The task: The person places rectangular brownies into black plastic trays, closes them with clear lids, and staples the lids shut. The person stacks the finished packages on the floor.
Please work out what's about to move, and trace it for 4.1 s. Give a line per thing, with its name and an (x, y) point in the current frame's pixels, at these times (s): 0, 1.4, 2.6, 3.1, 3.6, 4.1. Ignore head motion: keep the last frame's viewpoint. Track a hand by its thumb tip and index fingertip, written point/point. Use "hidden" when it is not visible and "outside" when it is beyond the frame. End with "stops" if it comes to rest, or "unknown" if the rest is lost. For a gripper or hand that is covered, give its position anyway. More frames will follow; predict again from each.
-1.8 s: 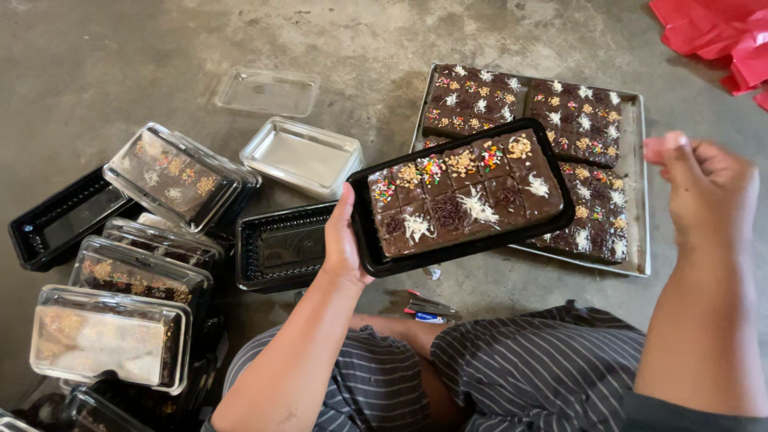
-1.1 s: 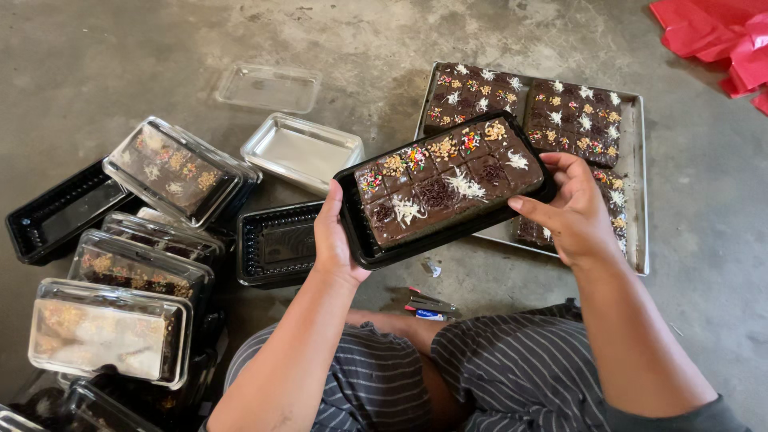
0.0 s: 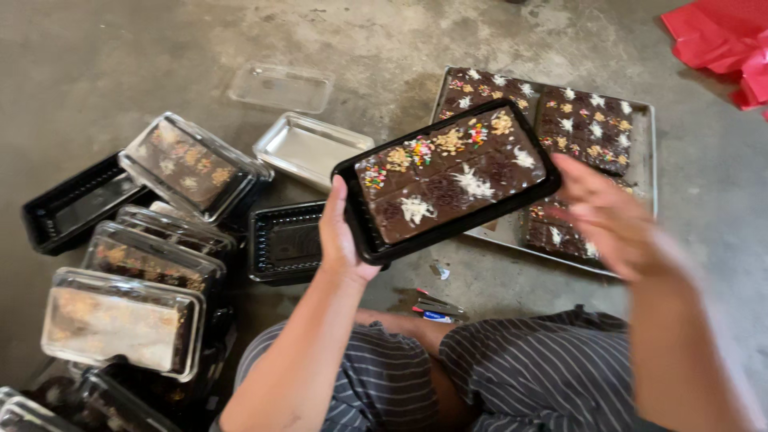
black tray with brownie: (445, 181) (142, 127) (218, 127) (199, 129) (240, 134) (244, 138)
clear plastic lid: (282, 88) (282, 88) (319, 65) (339, 220) (330, 268) (329, 288)
left hand: (336, 176)/(377, 168) (65, 213)/(89, 159) (154, 189)/(173, 151) (134, 216)/(151, 161) (164, 203)/(187, 154) (167, 200)/(190, 152)
right hand: (575, 207)/(559, 156) (606, 326)/(599, 305) (373, 67)/(373, 68) (424, 225)/(421, 220) (375, 313)/(368, 305) (373, 297)/(369, 302)

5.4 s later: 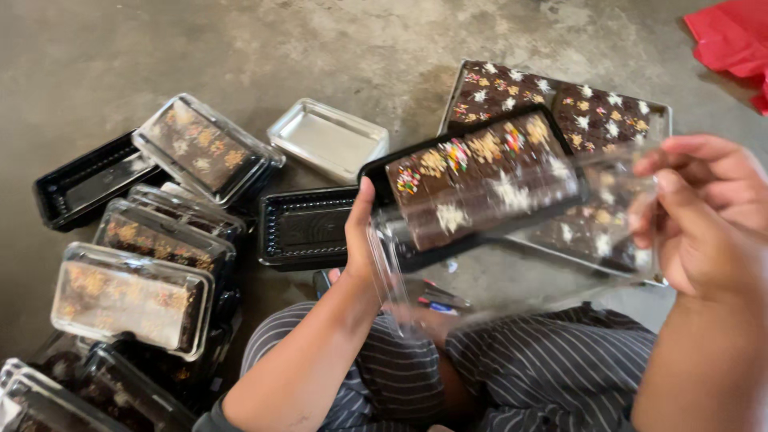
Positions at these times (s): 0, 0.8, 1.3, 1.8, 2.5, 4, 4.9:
black tray with brownie: (473, 188) (514, 224) (510, 227) (503, 233) (510, 234) (508, 186) (470, 207)
clear plastic lid: (514, 242) (528, 216) (529, 221) (524, 227) (527, 228) (518, 180) (474, 204)
left hand: (363, 182)/(421, 180) (389, 193)/(442, 199) (387, 196)/(434, 205) (388, 199)/(439, 200) (400, 190)/(427, 177) (390, 192)/(391, 210) (360, 171)/(378, 164)
right hand: (665, 177)/(678, 153) (636, 166)/(642, 153) (625, 173)/(636, 158) (600, 179)/(592, 168) (613, 177)/(607, 168) (629, 167)/(605, 149) (576, 179)/(549, 161)

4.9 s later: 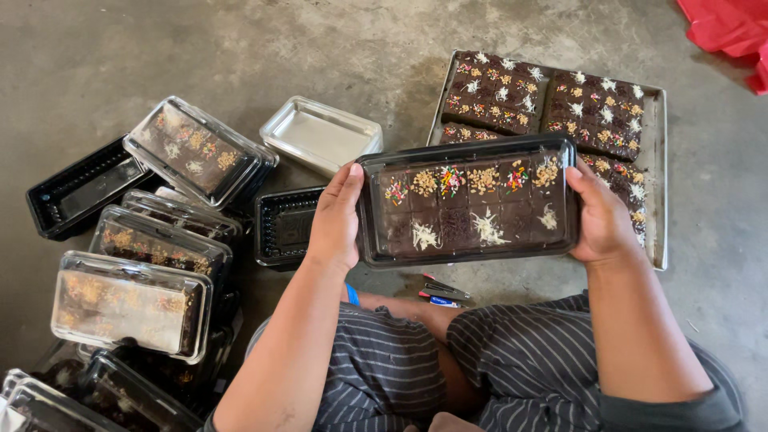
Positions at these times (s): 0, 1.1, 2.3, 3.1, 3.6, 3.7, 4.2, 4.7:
black tray with brownie: (467, 200) (479, 201) (395, 133) (382, 120) (416, 134) (420, 140) (422, 146) (416, 136)
clear plastic lid: (467, 199) (479, 200) (395, 132) (382, 119) (416, 133) (420, 139) (422, 144) (416, 135)
red-tipped metal stapler: (444, 289) (444, 289) (444, 289) (425, 269) (554, 171) (565, 169) (583, 162) (516, 182)
left hand: (355, 169)/(373, 161) (380, 178)/(388, 142) (344, 171)/(346, 154) (326, 165)/(335, 149) (341, 174)/(352, 153) (349, 177)/(359, 154) (342, 174)/(361, 157) (348, 171)/(358, 153)
right hand: (571, 168)/(544, 151) (596, 155)/(570, 147) (445, 262)/(439, 242) (432, 271)/(426, 255) (542, 152)/(527, 154) (553, 147)/(538, 149) (543, 162)/(547, 151) (531, 159)/(499, 164)

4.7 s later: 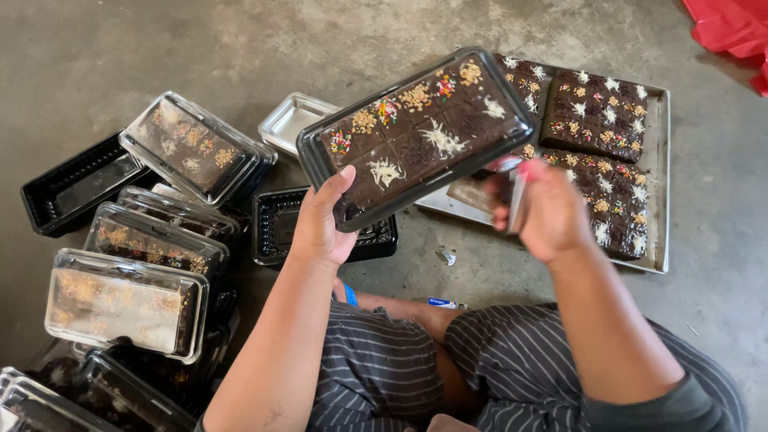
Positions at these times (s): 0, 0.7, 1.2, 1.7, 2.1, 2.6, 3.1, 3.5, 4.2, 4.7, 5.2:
black tray with brownie: (415, 138) (428, 143) (426, 143) (449, 197) (383, 162) (361, 153) (362, 154) (363, 154) (449, 221) (448, 156) (428, 151)
clear plastic lid: (415, 137) (428, 141) (426, 142) (449, 195) (383, 161) (361, 151) (362, 153) (363, 153) (449, 220) (449, 154) (428, 150)
red-tipped metal stapler: (517, 194) (470, 219) (483, 216) (580, 173) (494, 217) (479, 214) (449, 248) (447, 248) (536, 198) (533, 204) (510, 208)
left hand: (346, 173)/(356, 155) (375, 179)/(373, 159) (367, 177)/(370, 159) (349, 179)/(371, 176) (365, 173)/(375, 162) (359, 169)/(352, 151) (368, 170)/(351, 149) (372, 173)/(355, 151) (414, 210)/(428, 200) (360, 171)/(384, 157) (354, 169)/(369, 161)
right hand: (533, 163)/(500, 168) (469, 186)/(456, 198) (484, 186)/(469, 197) (561, 154)/(535, 155) (476, 187)/(477, 176) (464, 199)/(454, 202) (442, 219)/(429, 226) (437, 223)/(428, 226) (516, 168)/(509, 173) (525, 163)/(524, 170) (505, 169)/(496, 173)

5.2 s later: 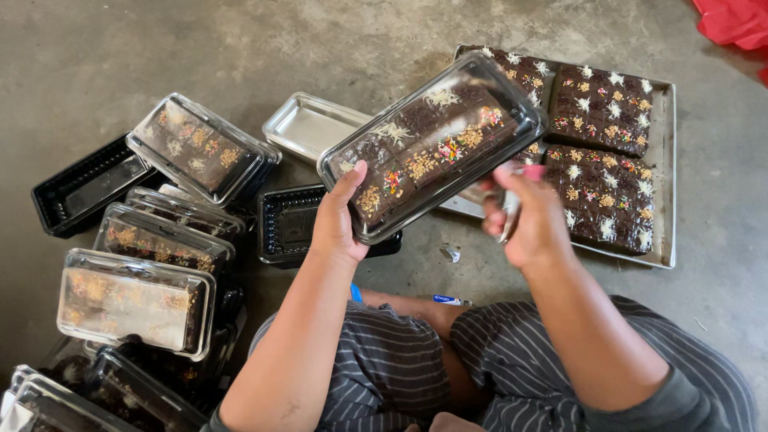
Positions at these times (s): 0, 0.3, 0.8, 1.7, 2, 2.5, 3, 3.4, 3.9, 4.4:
black tray with brownie: (432, 148) (434, 153) (431, 156) (432, 169) (432, 167) (432, 149) (425, 146) (430, 145) (427, 146) (457, 204)
clear plastic lid: (432, 146) (434, 152) (431, 155) (432, 168) (432, 166) (432, 148) (425, 145) (430, 144) (427, 144) (457, 203)
red-tipped metal stapler: (516, 202) (578, 175) (582, 174) (568, 167) (571, 165) (570, 173) (478, 216) (477, 219) (512, 212) (589, 168)
left hand: (359, 166)/(374, 159) (361, 171)/(370, 157) (352, 175)/(363, 160) (376, 193)/(375, 165) (375, 191)/(375, 165) (361, 176)/(367, 156) (365, 174)/(369, 155) (376, 177)/(375, 156) (367, 173)/(369, 154) (361, 182)/(383, 176)
right hand: (510, 164)/(501, 169) (550, 152)/(556, 151) (547, 162)/(556, 153) (544, 177)/(542, 172) (545, 173)/(544, 166) (560, 147)/(543, 146) (479, 185)/(455, 198) (470, 190)/(456, 196) (508, 188)/(492, 196) (565, 151)/(541, 154)

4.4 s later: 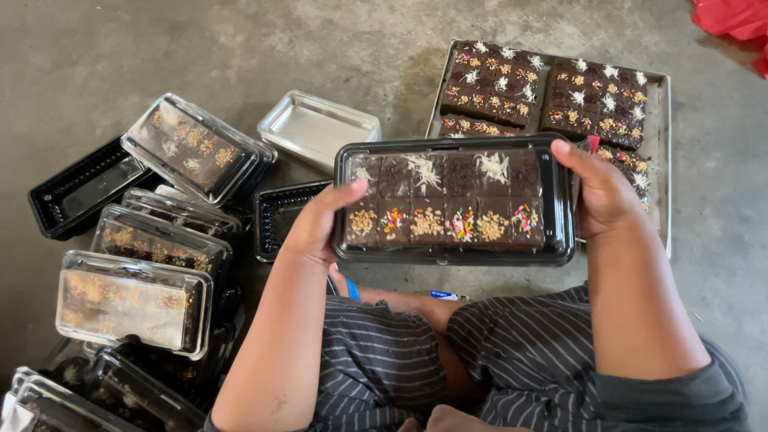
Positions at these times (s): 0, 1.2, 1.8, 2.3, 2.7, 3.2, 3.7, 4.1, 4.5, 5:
black tray with brownie: (452, 200) (361, 148) (356, 145) (246, 157) (145, 174) (161, 175) (159, 184) stops
clear plastic lid: (452, 199) (361, 147) (356, 144) (245, 153) (144, 170) (160, 172) (159, 182) stops
red-tipped metal stapler: (583, 162) (453, 241) (445, 240) (463, 219) (462, 213) (453, 216) (434, 280) stops
empty black plastic tray: (294, 221) (294, 221) (294, 221) (294, 221) (294, 221) (294, 221) (294, 221) (335, 226) (342, 226) (332, 220)
left hand: (355, 180)/(378, 174) (360, 168)/(352, 147) (368, 169)/(351, 148) (260, 150)/(249, 146) (137, 162)/(136, 166) (163, 172)/(98, 192) (282, 190)/(276, 169) (258, 202)/(261, 197) (271, 200)/(264, 192) (255, 209)/(266, 193)
right hand: (560, 145)/(536, 149) (442, 211)/(427, 225) (431, 212)/(426, 221) (458, 189)/(446, 199) (455, 187)/(446, 197) (442, 216)/(448, 217) (435, 285)/(444, 266) stops

